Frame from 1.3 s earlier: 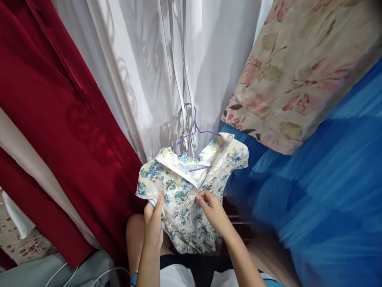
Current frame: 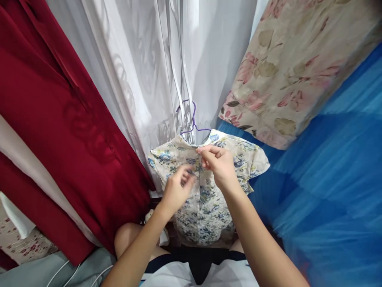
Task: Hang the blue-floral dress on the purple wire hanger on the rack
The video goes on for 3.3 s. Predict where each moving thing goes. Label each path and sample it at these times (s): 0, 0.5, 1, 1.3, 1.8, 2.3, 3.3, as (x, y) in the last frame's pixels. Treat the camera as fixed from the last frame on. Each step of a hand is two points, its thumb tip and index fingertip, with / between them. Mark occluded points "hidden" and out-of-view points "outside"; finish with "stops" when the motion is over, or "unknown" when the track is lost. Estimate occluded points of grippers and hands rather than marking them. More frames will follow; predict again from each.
white dress with blue flowers: (203, 191) (197, 176) (208, 183) (225, 183) (221, 231) (200, 200) (183, 190)
left hand: (196, 180)/(196, 172) (155, 134)/(158, 137) (173, 173)/(177, 175) (212, 187)/(218, 189) (206, 207)/(214, 225) (163, 181)/(161, 180) (151, 153)/(151, 155)
right hand: (199, 149)/(198, 154) (200, 160)/(202, 166) (228, 180)/(228, 185) (237, 190)/(234, 188) (227, 202)/(222, 209) (231, 173)/(232, 165) (206, 161)/(209, 165)

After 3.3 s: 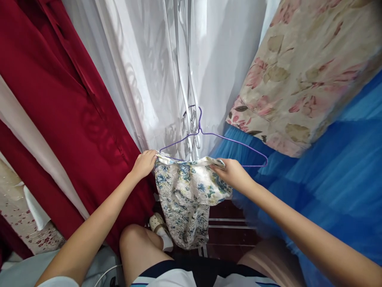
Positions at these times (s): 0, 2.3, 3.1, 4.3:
white dress with blue flowers: (188, 195) (211, 194) (212, 195) hidden
left hand: (157, 157)/(157, 159) (174, 152)/(177, 145) (194, 137)/(187, 138) unknown
right hand: (212, 167)/(215, 171) (253, 143)/(235, 148) (252, 160)/(236, 153) unknown

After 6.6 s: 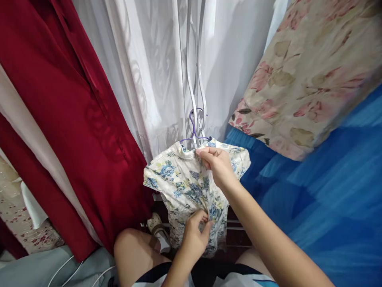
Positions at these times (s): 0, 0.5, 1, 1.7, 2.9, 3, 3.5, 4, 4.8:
white dress with blue flowers: (194, 191) (202, 198) (209, 179) (224, 240) (230, 200) (217, 200) (204, 194) (201, 198) (141, 237)
purple wire hanger: (195, 138) (195, 138) (195, 138) (195, 138) (195, 138) (195, 138) (195, 138) (193, 139) (146, 161)
left hand: (209, 222)/(211, 224) (197, 151)/(198, 154) (150, 173)/(150, 175) (233, 217)/(232, 204) (210, 204)/(204, 209) (199, 192)/(192, 198) (153, 163)/(154, 163) (173, 144)/(169, 149) (170, 136)/(183, 152)
right hand: (197, 152)/(205, 162) (204, 163)/(208, 172) (196, 190)/(201, 197) (228, 214)/(222, 219) unknown

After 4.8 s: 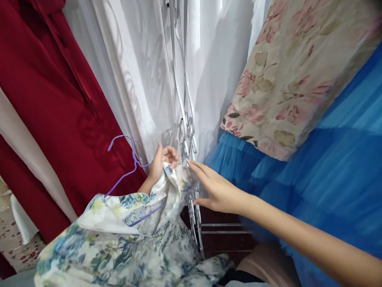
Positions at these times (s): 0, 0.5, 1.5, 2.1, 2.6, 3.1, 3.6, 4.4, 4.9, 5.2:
white dress with blue flowers: (131, 243) (182, 195) (195, 199) (220, 193) (210, 202) (206, 195) (221, 198) (240, 246) (241, 248) (225, 239)
purple wire hanger: (137, 167) (208, 128) (196, 141) stops
right hand: (196, 201)/(188, 165) (234, 173)/(238, 151) (196, 213)/(198, 227) (208, 209)/(206, 220) (207, 161)/(202, 167) (201, 179)/(202, 188) (225, 202)/(226, 214) (245, 227)/(231, 234) (262, 216)/(253, 215) (252, 202)/(242, 202)

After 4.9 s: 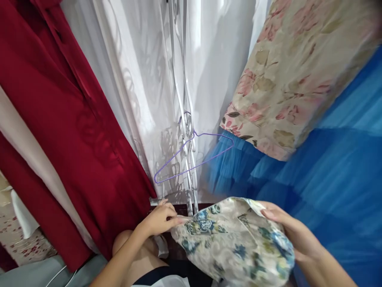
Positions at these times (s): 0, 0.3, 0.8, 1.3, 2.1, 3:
white dress with blue flowers: (236, 243) (220, 234) (222, 228) (211, 240) (180, 195) (180, 197)
left hand: (184, 222)/(176, 228) (170, 221)/(166, 221) (194, 220)/(196, 219) (162, 229)/(162, 230) (145, 159)/(151, 156) (141, 158)/(149, 153)
right hand: (257, 213)/(248, 212) (248, 199)/(238, 200) (235, 200)/(230, 205) (230, 207)/(237, 209) (210, 170)/(212, 175) (208, 172)/(214, 179)

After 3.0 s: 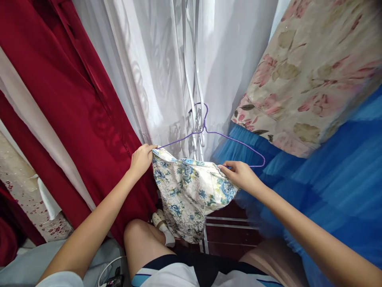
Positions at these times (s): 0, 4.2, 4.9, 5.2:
purple wire hanger: (205, 133) (192, 136) stops
left hand: (150, 152)/(158, 147) (191, 231)/(189, 219) (176, 229)/(166, 222) (197, 228)/(192, 218)
right hand: (218, 167)/(224, 175) (204, 212)/(210, 222) (203, 215)/(206, 226) (201, 217)/(205, 229)

